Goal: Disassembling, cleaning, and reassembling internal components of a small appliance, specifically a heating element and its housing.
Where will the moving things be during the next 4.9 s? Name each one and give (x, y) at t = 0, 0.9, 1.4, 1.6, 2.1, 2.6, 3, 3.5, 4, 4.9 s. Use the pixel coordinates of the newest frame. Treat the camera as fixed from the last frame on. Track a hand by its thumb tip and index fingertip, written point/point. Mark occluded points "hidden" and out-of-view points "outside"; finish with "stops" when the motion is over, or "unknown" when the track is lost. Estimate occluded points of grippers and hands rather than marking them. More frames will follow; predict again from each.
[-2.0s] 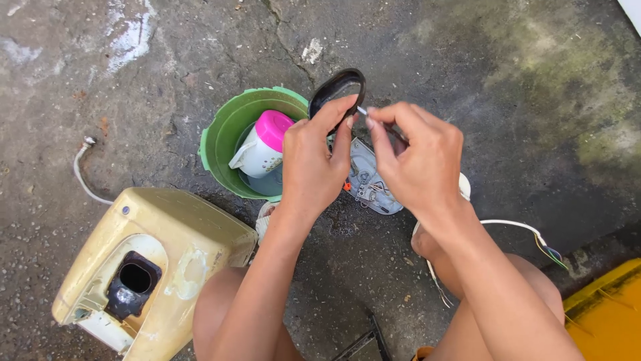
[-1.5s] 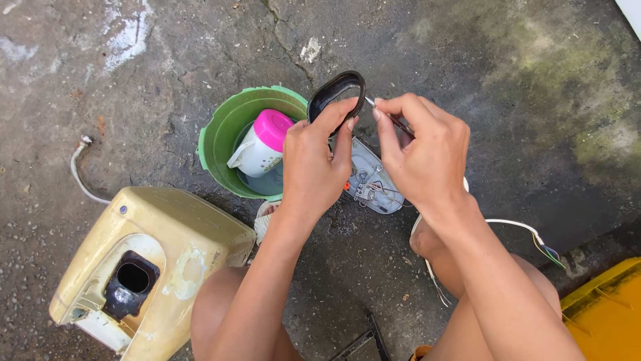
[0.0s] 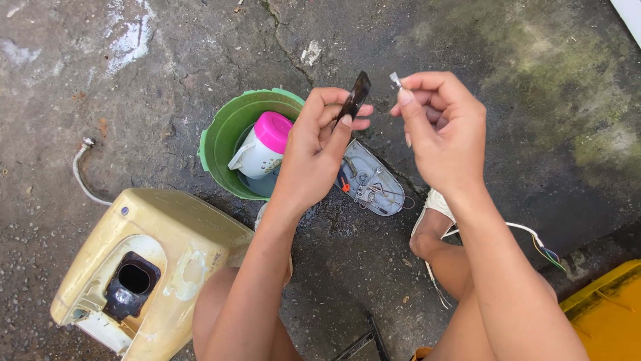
black rubber gasket ring: (354, 100) (385, 105) (378, 108) (368, 91) (373, 102) (375, 118) (376, 136) (357, 133) (358, 141) (355, 120)
double-ended metal screwdriver shaft: (413, 100) (437, 102) (428, 110) (417, 104) (428, 111) (426, 128) (421, 129) (425, 129) (410, 120) (447, 132)
left hand: (346, 120)/(357, 99) (372, 145)/(375, 104) (360, 118)/(370, 125) (350, 114)/(356, 98) (370, 127)/(352, 99) (373, 132)/(373, 83) (372, 133)/(368, 104) (357, 114)/(356, 84) (360, 114)/(377, 91) (356, 110)/(360, 90)
right hand: (407, 95)/(400, 86) (397, 113)/(405, 83) (385, 121)/(391, 93) (420, 96)/(396, 69) (389, 117)/(395, 89) (385, 127)/(385, 98) (383, 125)/(376, 118) (432, 95)/(405, 88) (403, 111)/(393, 85) (424, 116)/(395, 85)

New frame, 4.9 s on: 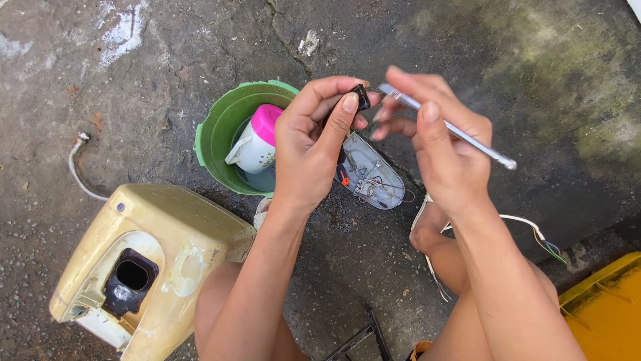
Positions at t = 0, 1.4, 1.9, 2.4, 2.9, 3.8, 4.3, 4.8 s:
black rubber gasket ring: (353, 115) (351, 123) (358, 123) (354, 126) (351, 125) (353, 130) (381, 137) (348, 126)
double-ended metal screwdriver shaft: (448, 126) (398, 151) (429, 140) (405, 160) (398, 158) (431, 149) (486, 89) (427, 142)
left hand: (353, 104)/(358, 84) (351, 109)/(348, 92) (353, 106)/(351, 84) (350, 107)/(348, 85) (349, 109)/(343, 92) (351, 110)/(352, 89) (379, 142)/(385, 124) (337, 101)/(361, 90)
right hand: (424, 110)/(394, 78) (370, 115)/(387, 128) (391, 115)/(412, 119) (369, 126)/(387, 135) (364, 122)/(382, 133) (391, 124)/(407, 129) (456, 63)/(467, 72) (392, 124)/(405, 113)

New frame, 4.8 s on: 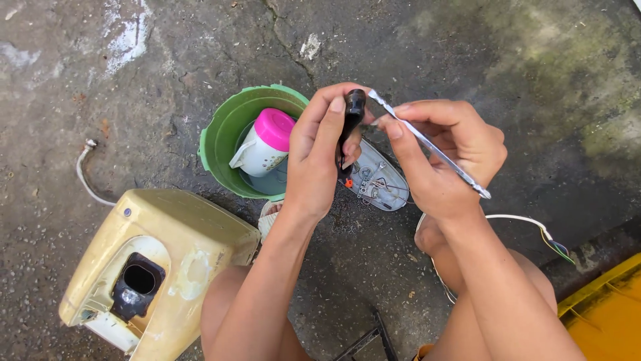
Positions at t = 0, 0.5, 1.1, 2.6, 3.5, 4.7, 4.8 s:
black rubber gasket ring: (349, 128) (347, 117) (362, 148) (345, 132) (334, 121) stops
double-ended metal screwdriver shaft: (429, 143) (412, 164) (484, 84) (417, 155) (394, 167) stops
left hand: (337, 103)/(362, 92) (349, 110)/(359, 94) (392, 147)/(391, 129) (333, 106)/(340, 91) (344, 108)/(345, 94) (342, 110)/(334, 108) (344, 110)/(336, 107)
right hand: (394, 126)/(407, 114) (389, 143)/(403, 150) (463, 51)/(471, 64) (414, 138)/(401, 140) (379, 151)/(377, 150) (377, 147)/(385, 158) (379, 147)/(387, 158)

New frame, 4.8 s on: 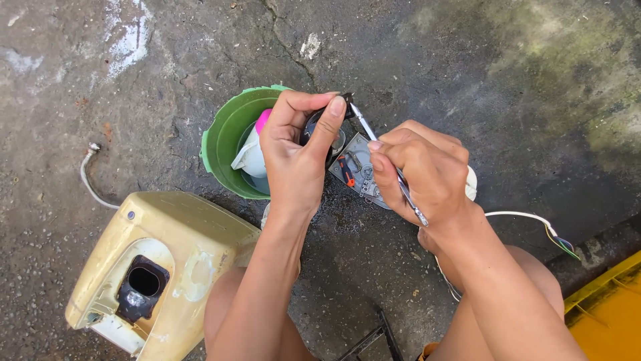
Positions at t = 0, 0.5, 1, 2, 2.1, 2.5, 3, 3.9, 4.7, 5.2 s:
black rubber gasket ring: (329, 122) (330, 121) (325, 124) (325, 122) (325, 122) (329, 122) (327, 139) (336, 143) (346, 159) (346, 157)
double-ended metal screwdriver shaft: (390, 163) (398, 160) (388, 151) (387, 169) (385, 167) (418, 140) (389, 171) (416, 165) (413, 111) (409, 114)
left hand: (339, 110)/(331, 107) (340, 103)/(335, 102) (346, 104)/(341, 102) (338, 103)/(334, 102) (338, 103)/(334, 102) (334, 103)/(334, 101) (309, 104)/(332, 100) (328, 111)/(331, 92) (339, 104)/(360, 111) (334, 102)/(347, 110)
right hand: (374, 146)/(383, 157) (390, 141)/(382, 159) (374, 131)/(381, 151) (369, 147)/(373, 163) (369, 148)/(374, 164) (419, 120)/(405, 134) (372, 158)/(384, 167) (415, 156)/(410, 142) (377, 145)/(387, 111) (367, 182)/(387, 115)

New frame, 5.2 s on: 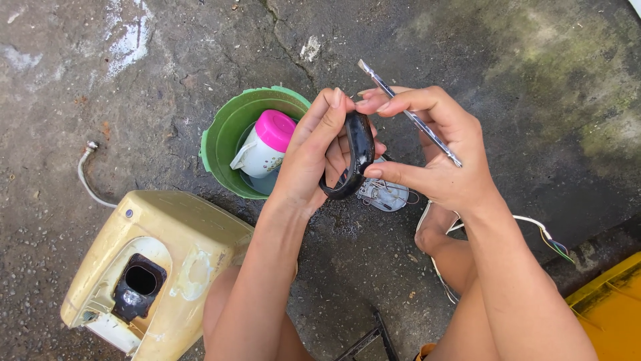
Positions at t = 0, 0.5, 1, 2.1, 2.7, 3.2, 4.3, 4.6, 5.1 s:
black rubber gasket ring: (349, 155) (350, 153) (359, 146) (368, 125) (374, 113) (359, 112) (345, 114) (335, 109) (343, 108)
double-ended metal screwdriver shaft: (411, 113) (405, 119) (413, 117) (420, 116) (422, 117) (413, 120) (411, 137) (448, 121) (401, 143)
left hand: (337, 101)/(349, 110) (333, 93)/(363, 108) (330, 94)/(354, 108) (378, 137)/(376, 114) (368, 122)/(370, 105) (378, 128)/(358, 77) (362, 117)/(357, 108) (352, 118)/(348, 87) (354, 117)/(355, 99)
right hand: (368, 181)/(389, 114) (370, 196)/(383, 121) (373, 180)/(396, 119) (394, 127)/(392, 110) (394, 116)/(390, 108) (388, 127)/(386, 119) (396, 126)/(396, 114) (436, 105)/(432, 97) (387, 135)/(383, 124)

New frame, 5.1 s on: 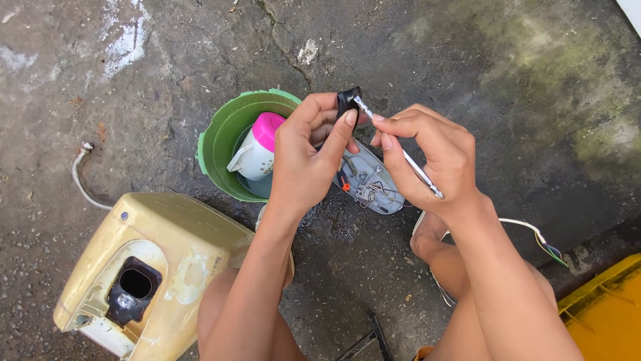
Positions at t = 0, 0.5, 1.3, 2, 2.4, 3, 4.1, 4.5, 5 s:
black rubber gasket ring: (342, 112) (327, 113) (339, 114) (337, 113) (346, 119) (339, 122) (376, 107) (372, 130) (357, 126)
double-ended metal screwdriver shaft: (399, 147) (425, 141) (411, 146) (414, 143) (419, 137) (420, 82) (406, 88) (397, 91) (524, 57)
left hand: (353, 121)/(354, 104) (337, 119)/(337, 98) (348, 121)/(351, 110) (347, 119)/(347, 104) (356, 124)/(357, 105) (362, 142)/(346, 75) (364, 127)/(352, 103) (372, 127)/(374, 71) (355, 112)/(370, 83)
right hand: (385, 139)/(381, 128) (408, 131)/(403, 118) (394, 137)/(388, 128) (397, 133)/(390, 126) (401, 127)/(394, 116) (439, 112)/(420, 65) (368, 117)/(373, 71) (373, 111)/(368, 88) (457, 94)/(442, 49)

